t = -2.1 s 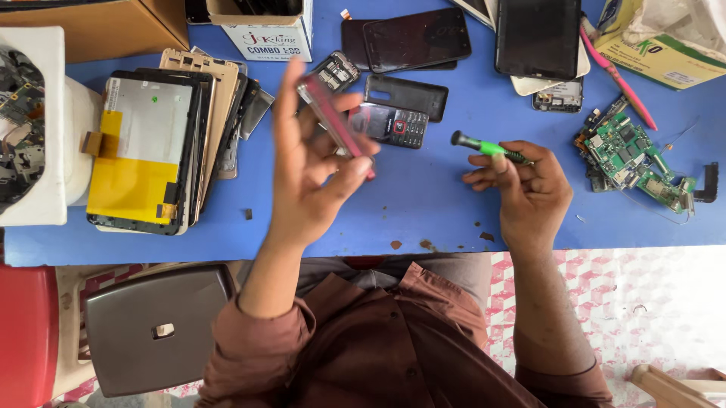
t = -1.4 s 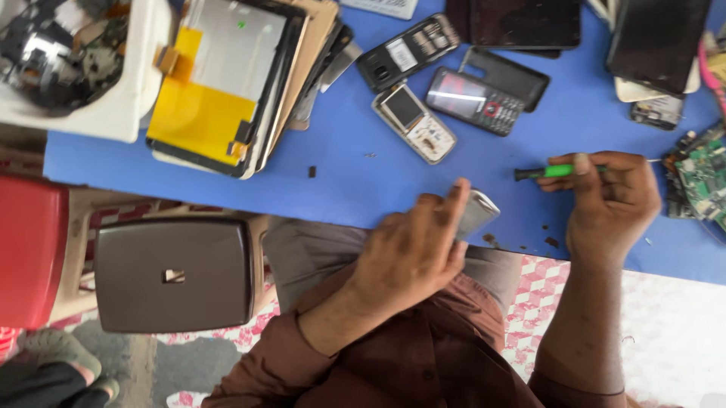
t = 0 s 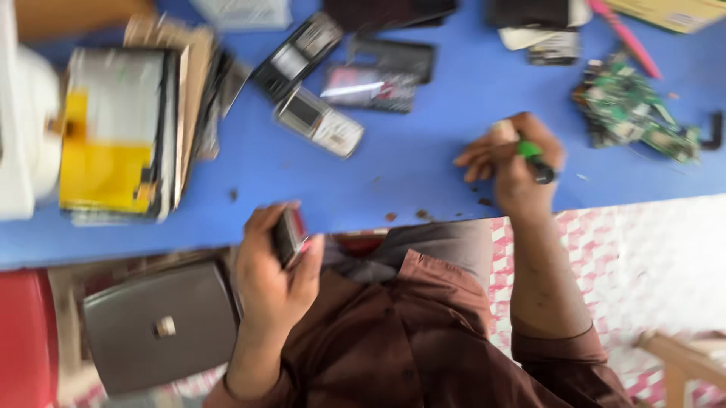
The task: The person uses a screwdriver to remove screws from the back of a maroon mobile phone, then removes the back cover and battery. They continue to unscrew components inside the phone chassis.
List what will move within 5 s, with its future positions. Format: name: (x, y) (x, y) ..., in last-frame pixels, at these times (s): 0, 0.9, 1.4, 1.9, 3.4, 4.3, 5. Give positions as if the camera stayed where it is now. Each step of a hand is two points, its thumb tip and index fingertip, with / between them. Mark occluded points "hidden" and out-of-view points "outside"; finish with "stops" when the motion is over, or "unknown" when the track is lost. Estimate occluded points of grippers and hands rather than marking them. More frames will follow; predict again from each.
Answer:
maroon keypad phone: (287, 236) (400, 155) (416, 168) (416, 172) (362, 115) (368, 116) (362, 111)
maroon phone back cover: (297, 230) (406, 154) (424, 164) (427, 169) (368, 116) (373, 114) (367, 110)
green and black screwdriver: (529, 153) (630, 201) (595, 153) (675, 142) (425, 190) (432, 191) (435, 190)
green circuit board: (622, 102) (622, 102) (602, 115) (642, 98) (601, 98) stops
left hand: (322, 235)/(291, 206) (418, 173)/(411, 124) (431, 187)/(422, 134) (433, 190)/(422, 135) (383, 132)/(330, 64) (391, 149)/(331, 68) (383, 145)/(324, 64)
right hand: (511, 126)/(494, 143) (646, 144)/(641, 141) (574, 140)/(615, 104) (644, 113)/(661, 98) (387, 171)/(391, 137) (398, 168)/(395, 131) (398, 166)/(397, 128)

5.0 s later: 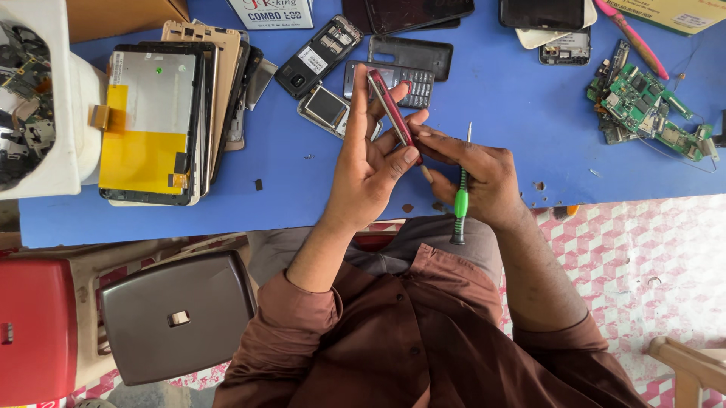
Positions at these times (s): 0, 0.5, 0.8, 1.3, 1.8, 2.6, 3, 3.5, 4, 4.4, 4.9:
maroon keypad phone: (392, 116) (391, 115) (389, 115) (393, 118) (384, 121) (392, 127) (412, 135) (402, 126) (383, 121) (384, 126) (385, 129)
maroon phone back cover: (397, 114) (396, 114) (395, 114) (400, 115) (390, 120) (399, 124) (419, 135) (447, 115) (508, 84) (497, 82) (497, 82)
green and black screwdriver: (463, 193) (457, 190) (454, 189) (450, 186) (451, 197) (464, 184) (467, 173) (490, 167) (551, 117) (561, 125) (484, 187)
left hand: (415, 149)/(356, 69) (416, 149)/(356, 75) (419, 150)/(358, 76) (419, 153)/(356, 77) (408, 153)/(348, 78) (410, 166)/(365, 81) (417, 180)/(398, 91) (418, 163)/(378, 86) (387, 148)/(359, 85) (385, 146)/(366, 90) (382, 145)/(369, 91)
right hand: (425, 169)/(426, 132) (424, 169)/(422, 134) (422, 169)/(420, 135) (425, 159)/(422, 129) (415, 171)/(422, 138) (415, 180)/(426, 129) (420, 169)/(430, 125) (444, 142)/(453, 115) (527, 89)/(527, 79) (565, 81)/(557, 71) (440, 161)/(452, 151)

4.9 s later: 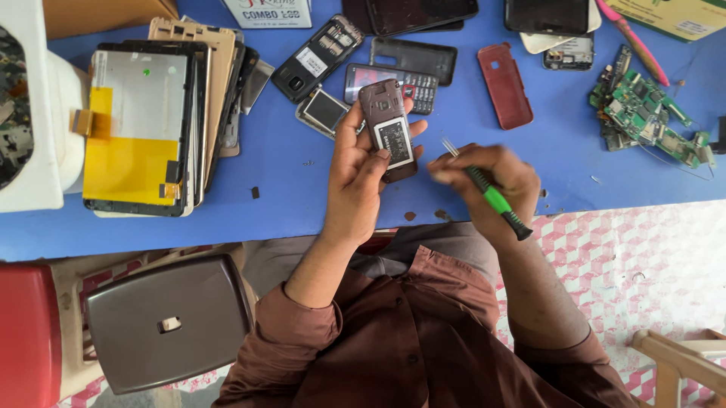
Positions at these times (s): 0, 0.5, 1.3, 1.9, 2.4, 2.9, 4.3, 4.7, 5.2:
maroon keypad phone: (388, 130) (385, 124) (386, 118) (390, 116) (386, 117) (379, 120) (402, 135) stops
black and white phone battery: (392, 143) (390, 137) (393, 130) (397, 128) (395, 127) (394, 134) (516, 149) (499, 153) (493, 150)
green and black screwdriver: (490, 194) (462, 201) (449, 202) (448, 210) (447, 211) (465, 225) (584, 173) (550, 172) (531, 175)
left hand: (385, 147)/(372, 91) (383, 145)/(367, 89) (389, 144)/(364, 84) (389, 147)/(365, 83) (385, 144)/(361, 84) (390, 149)/(365, 87) (395, 167)/(387, 94) stops
right hand: (445, 166)/(457, 155) (422, 181)/(432, 176) (410, 188)/(429, 174) (406, 189)/(428, 178) (405, 186)/(431, 177) (433, 198)/(452, 187) (533, 150)/(554, 150) (512, 152)/(525, 148) (498, 156)/(507, 140)

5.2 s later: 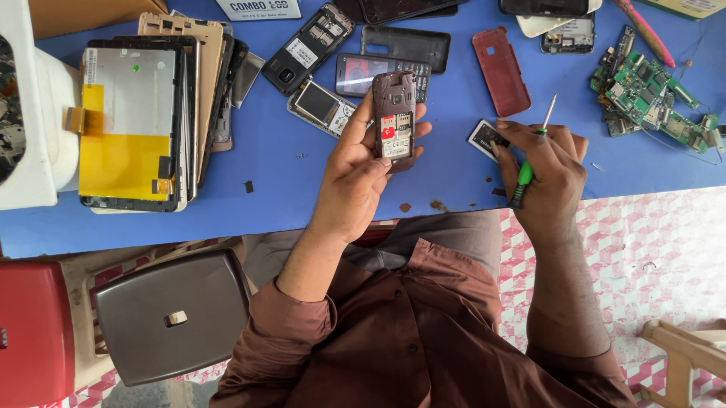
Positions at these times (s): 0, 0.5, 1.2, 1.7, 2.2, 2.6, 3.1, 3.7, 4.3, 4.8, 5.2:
maroon keypad phone: (395, 121) (398, 120) (423, 128) (422, 128) (424, 128) (391, 132) (378, 135) (379, 135) (381, 136) (378, 148) (391, 158)
green and black screwdriver: (529, 165) (527, 172) (490, 150) (491, 150) (491, 161) (476, 187) (504, 155) (533, 149) (501, 160) (487, 164) (492, 169)
left hand: (387, 162)/(378, 82) (403, 166)/(382, 88) (391, 142)/(384, 90) (397, 147)/(392, 98) (413, 160)/(399, 100) (406, 158)/(414, 116) (352, 129)/(396, 113) (354, 128)/(396, 114) (358, 129)/(400, 115) (378, 146)/(395, 122) (392, 158)/(405, 134)
right hand: (496, 146)/(504, 130) (494, 147)/(491, 136) (444, 152)/(456, 133) (447, 151)/(459, 134) (440, 155)/(457, 140) (435, 163)/(441, 157) (475, 134)/(473, 123) (535, 129)/(498, 117) (478, 142)/(462, 133) (458, 144)/(447, 136) (465, 152)/(455, 141)

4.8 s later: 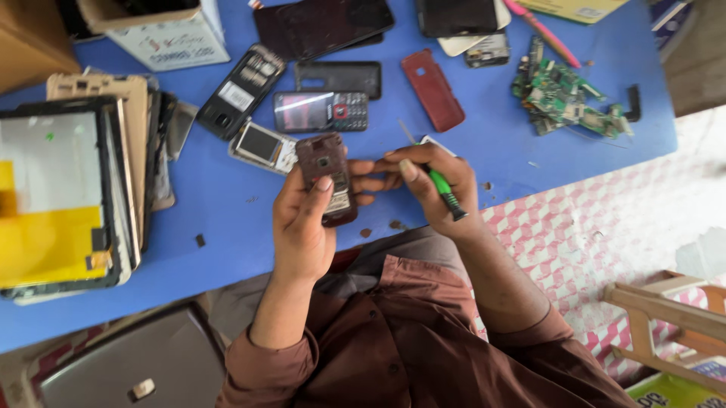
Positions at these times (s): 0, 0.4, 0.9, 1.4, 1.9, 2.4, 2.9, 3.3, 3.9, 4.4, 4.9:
maroon keypad phone: (328, 179) (344, 184) (318, 190) (331, 188) (361, 184) (332, 172) (327, 164) (324, 161) (334, 157) (344, 155) (341, 162)
green and black screwdriver: (436, 178) (441, 182) (445, 194) (589, 178) (530, 178) (459, 161) (416, 164) (395, 172) (383, 176) (394, 185) (429, 160)
left hand: (326, 178)/(341, 151) (344, 184)/(354, 158) (342, 184)/(340, 162) (340, 184)/(340, 160) (358, 182)/(365, 155) (326, 169)/(336, 145) (318, 164)/(327, 135) (313, 168)/(322, 127) (347, 168)/(330, 129) (340, 174)/(328, 132) (329, 174)/(333, 128)
right hand: (405, 163)/(393, 156) (412, 170)/(402, 160) (419, 195)/(410, 184) (569, 169)/(541, 153) (522, 172)/(475, 146) (456, 151)/(420, 129) (389, 146)/(385, 143) (355, 177)/(361, 149) (353, 212)/(351, 150) (349, 205)/(356, 160) (442, 173)/(414, 120)

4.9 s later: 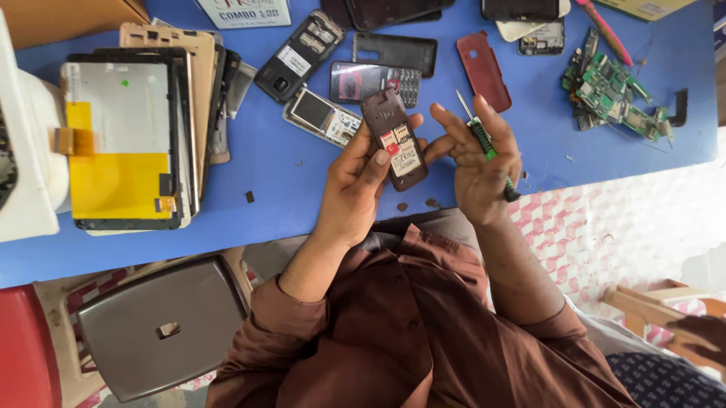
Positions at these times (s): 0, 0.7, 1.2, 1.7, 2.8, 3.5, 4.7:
maroon keypad phone: (395, 139) (386, 136) (395, 123) (408, 121) (419, 120) (417, 119) (437, 112)
green and black screwdriver: (488, 147) (478, 165) (485, 159) (473, 149) (469, 146) (489, 146) (487, 138)
left hand: (383, 150)/(389, 103) (380, 151)/(386, 108) (388, 146)/(381, 102) (396, 142)/(395, 102) (420, 142)/(410, 111) (405, 139)/(401, 97) unknown
right hand: (502, 161)/(476, 103) (446, 148)/(445, 131) (456, 144)/(456, 121) (438, 150)/(450, 116) (440, 143)/(455, 114) (461, 136)/(467, 109) (454, 140)/(463, 109)

